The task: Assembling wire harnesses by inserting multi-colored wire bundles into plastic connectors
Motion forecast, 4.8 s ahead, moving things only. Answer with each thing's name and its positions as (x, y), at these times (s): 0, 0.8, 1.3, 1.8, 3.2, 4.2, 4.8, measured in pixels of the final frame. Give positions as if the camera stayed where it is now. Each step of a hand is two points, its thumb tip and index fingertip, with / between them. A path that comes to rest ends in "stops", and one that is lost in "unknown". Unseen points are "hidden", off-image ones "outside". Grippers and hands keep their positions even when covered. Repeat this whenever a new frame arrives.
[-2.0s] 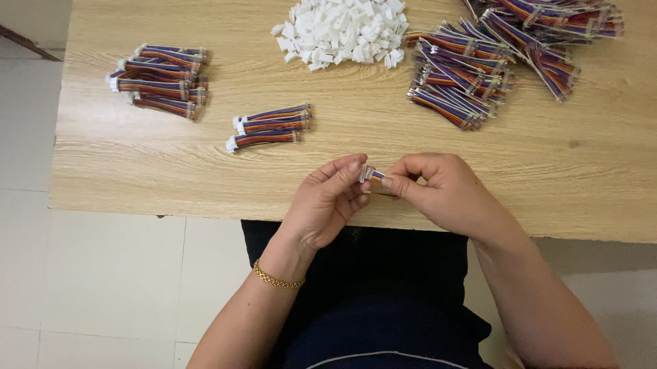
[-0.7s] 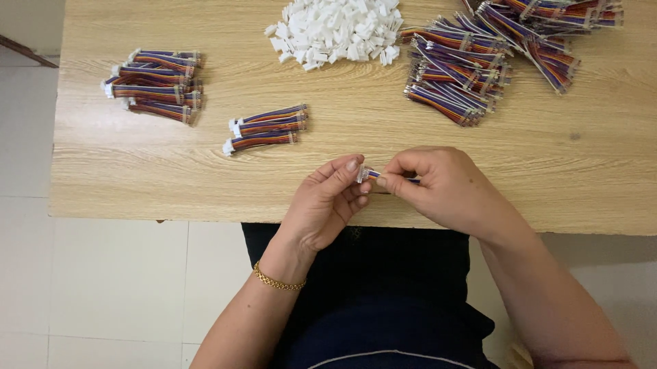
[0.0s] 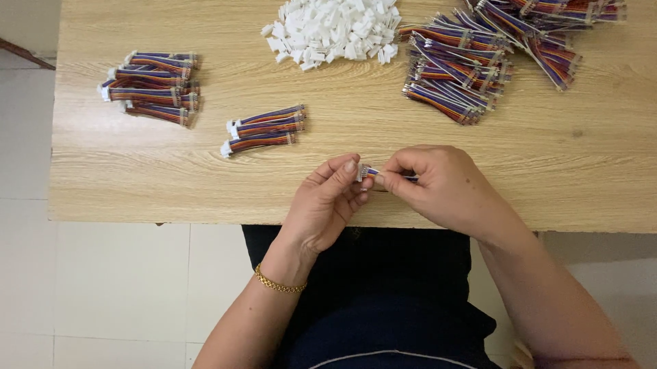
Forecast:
left hand: (352, 165)/(358, 158) (357, 170)/(361, 159) (357, 168)/(360, 157) (357, 171)/(359, 158) (359, 172)/(360, 161) stops

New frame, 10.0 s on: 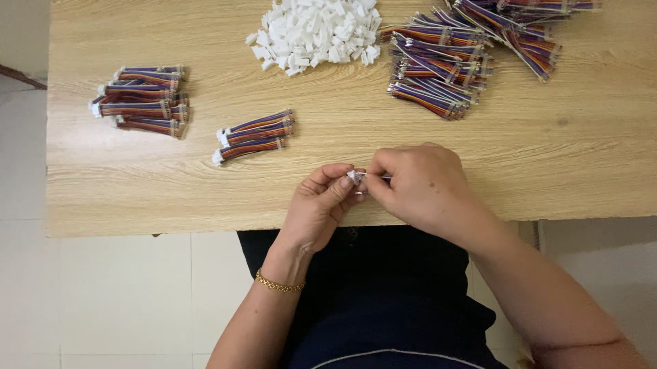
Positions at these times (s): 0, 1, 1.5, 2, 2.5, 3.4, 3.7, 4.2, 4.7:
white plastic connector: (352, 176) (338, 179) (327, 171) (327, 145) (328, 136) (329, 145) (332, 149) (337, 149) (336, 151)
multi-colored wire bundle: (378, 177) (371, 196) (362, 195) (353, 153) (350, 142) (351, 153) (356, 156) (364, 158) (361, 159)
left hand: (349, 179)/(352, 167) (333, 184)/(335, 165) (321, 175)/(321, 156) (321, 148)/(323, 134) (323, 137)/(326, 125) (325, 149)/(331, 135) (329, 153)/(336, 141) (334, 153)/(341, 141) (335, 156)/(339, 144)
right hand: (370, 177)/(379, 181) (358, 200)/(367, 197) (346, 202)/(356, 196) (344, 153)/(356, 157) (344, 141)/(354, 145) (347, 152)/(351, 154) (351, 156)/(354, 160) (358, 158)/(357, 159) (355, 160)/(358, 162)

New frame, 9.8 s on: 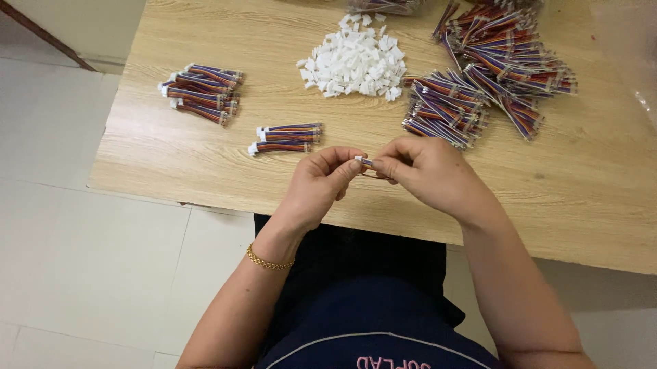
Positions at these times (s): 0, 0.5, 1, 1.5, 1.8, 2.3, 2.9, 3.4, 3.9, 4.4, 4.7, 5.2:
white plastic connector: (358, 159) (357, 162) (358, 158) (356, 158) (356, 160) (355, 159) (357, 158) (358, 126) (347, 130) (347, 131) (349, 137) (356, 130)
multi-colored wire bundle: (380, 167) (378, 167) (380, 166) (378, 163) (377, 166) (373, 166) (376, 164) (388, 140) (380, 142) (375, 145) (372, 148) (382, 146)
left hand: (359, 162)/(362, 155) (360, 166)/(362, 158) (360, 161)/(361, 154) (357, 160)/(358, 153) (356, 161)/(360, 154) (356, 163)/(359, 155) (358, 161)/(359, 154) (346, 141)/(351, 138) (353, 143)/(355, 147) (352, 145)/(356, 149) (359, 152)/(363, 154) (363, 151)/(364, 151)
right hand: (378, 162)/(375, 165) (377, 163)/(378, 163) (376, 159)/(374, 161) (372, 165)/(372, 163) (374, 161)/(376, 168) (368, 163)/(370, 168) (372, 161)/(369, 166) (398, 145)/(397, 147) (386, 146)/(387, 146) (379, 142)/(376, 127) (367, 151)/(365, 156) (372, 152)/(373, 157)

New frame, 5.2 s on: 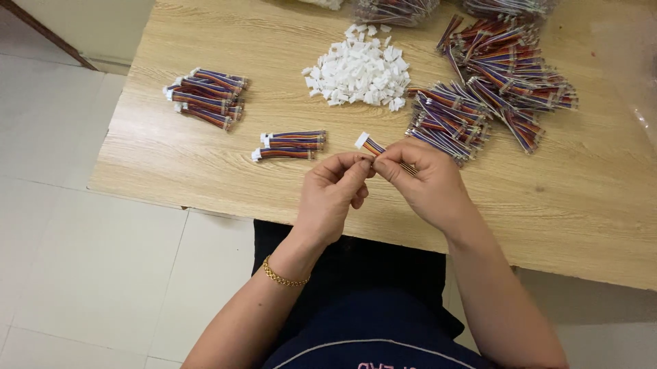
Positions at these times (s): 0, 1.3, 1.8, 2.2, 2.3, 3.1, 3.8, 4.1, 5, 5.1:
white plastic connector: (361, 140) (366, 151) (362, 163) (362, 166) (363, 166) (362, 165) stops
multi-colored wire bundle: (387, 157) (390, 166) (386, 170) (388, 172) (388, 172) (386, 170) (382, 169) (383, 167) stops
left hand: (368, 161)/(369, 161) (349, 159)/(352, 157) (362, 162)/(367, 157) (359, 165)/(367, 159) (359, 165)/(366, 158) (362, 165)/(364, 156) stops
right hand: (377, 163)/(378, 168) (375, 173)/(375, 175) (377, 179)/(385, 184) (379, 178)/(388, 188) (380, 179)/(389, 188) (377, 176)/(384, 185) (376, 175)/(379, 177) (374, 175)/(377, 176) (380, 170)/(386, 175) (378, 171)/(384, 175)

